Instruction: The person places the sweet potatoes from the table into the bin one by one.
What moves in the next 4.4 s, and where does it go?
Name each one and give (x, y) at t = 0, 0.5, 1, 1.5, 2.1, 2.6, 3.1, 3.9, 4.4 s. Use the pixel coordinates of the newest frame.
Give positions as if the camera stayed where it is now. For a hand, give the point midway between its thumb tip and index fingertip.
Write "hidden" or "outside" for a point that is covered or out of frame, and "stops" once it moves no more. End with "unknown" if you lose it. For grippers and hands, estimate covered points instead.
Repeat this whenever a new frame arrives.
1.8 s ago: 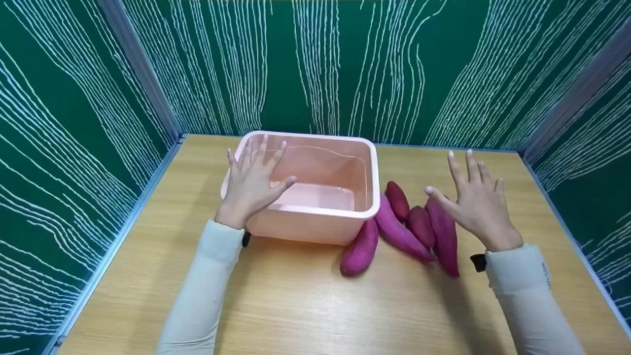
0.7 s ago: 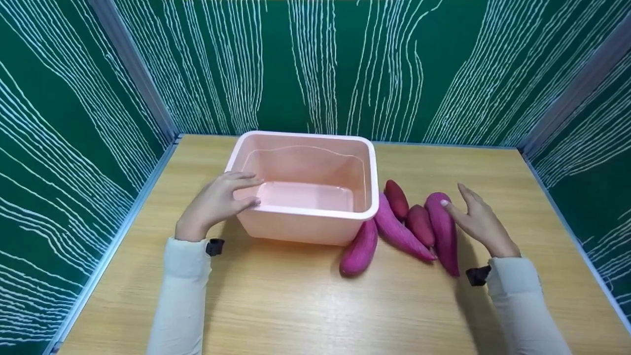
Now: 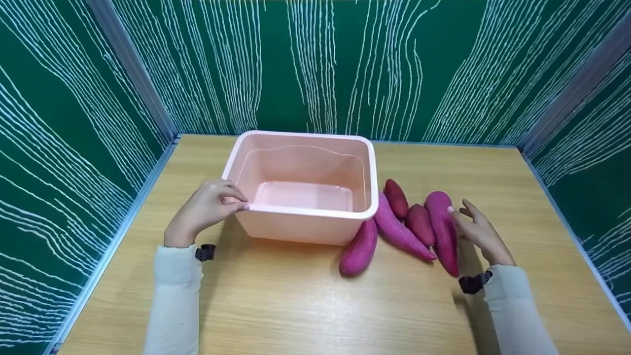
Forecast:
right hand: (469, 201) (464, 207) (462, 211) (459, 211) (459, 213) stops

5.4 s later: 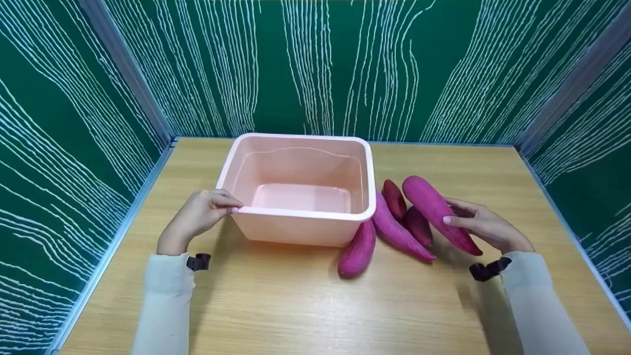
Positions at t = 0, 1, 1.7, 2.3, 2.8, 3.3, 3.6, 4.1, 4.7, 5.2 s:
long magenta sweet potato: (440, 214) (427, 189) (405, 174) (377, 169) (359, 164) (340, 162) (333, 162) (321, 161) (314, 162) (312, 164)
right hand: (454, 208) (442, 185) (420, 171) (392, 166) (374, 162) (353, 159) (345, 158) (332, 159) (323, 159) (322, 160)

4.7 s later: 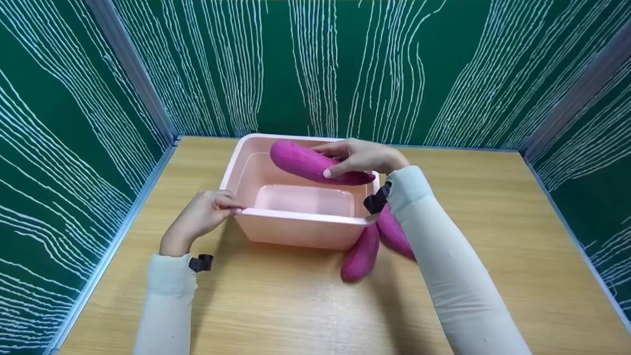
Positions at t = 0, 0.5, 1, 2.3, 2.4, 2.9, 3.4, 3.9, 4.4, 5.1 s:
long magenta sweet potato: (318, 165) (316, 166) hidden (307, 204) stops
right hand: (328, 162) (327, 163) (328, 164) (339, 162) (343, 161) (358, 162) (372, 163) (393, 167) (420, 173) (454, 190)

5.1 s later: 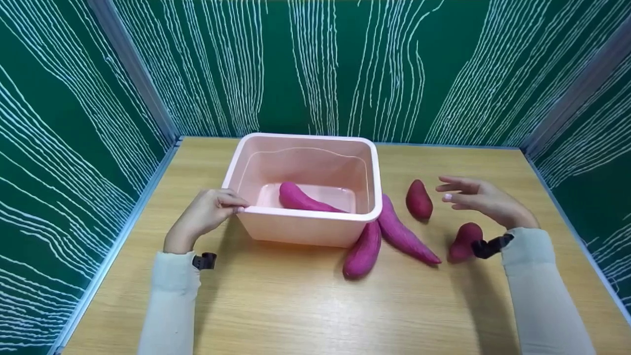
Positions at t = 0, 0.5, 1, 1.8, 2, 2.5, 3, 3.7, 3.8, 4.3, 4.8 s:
short dark red sweet potato: (464, 243) (464, 243) (464, 243) (464, 243) (464, 243) (457, 239) (456, 236) (457, 240) (458, 237) (450, 232) (444, 223)
right hand: (454, 187) (478, 196) (491, 207) (486, 223) (485, 225) (478, 224) (474, 223) (469, 221) (469, 220) (464, 217) (461, 209)

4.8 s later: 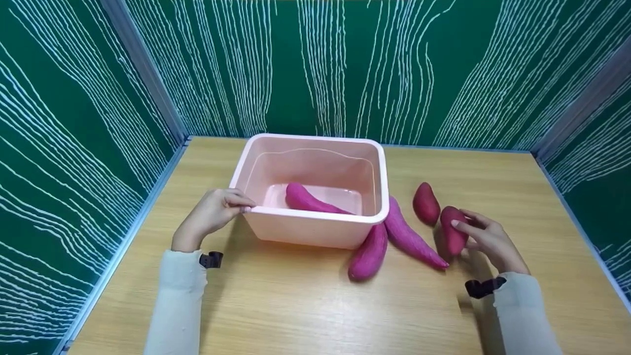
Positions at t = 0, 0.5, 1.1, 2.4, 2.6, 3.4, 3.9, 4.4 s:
short dark red sweet potato: (454, 231) (453, 224) (450, 215) (435, 201) (431, 197) (421, 182) (409, 178) (396, 173)
right hand: (470, 214) (468, 207) (465, 199) (449, 185) (444, 179) (434, 166) (418, 161) (407, 155)

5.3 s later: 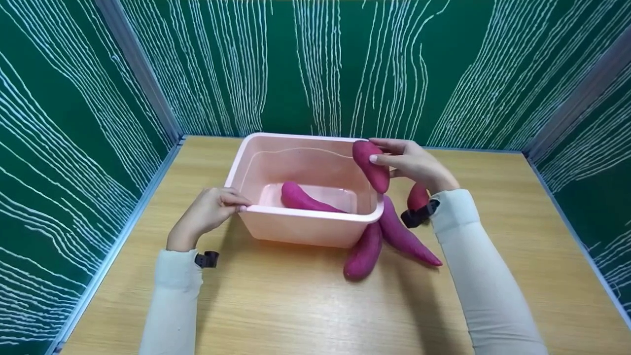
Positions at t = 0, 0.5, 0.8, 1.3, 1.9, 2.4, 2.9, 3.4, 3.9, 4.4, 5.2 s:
short dark red sweet potato: (372, 166) (362, 165) (357, 163) (349, 162) (345, 163) (341, 162) (342, 163) (344, 164) (343, 195) stops
right hand: (381, 148) (370, 147) (365, 147) (357, 145) (353, 147) (348, 147) (351, 147) (352, 148) (354, 149) (357, 150) (378, 150)

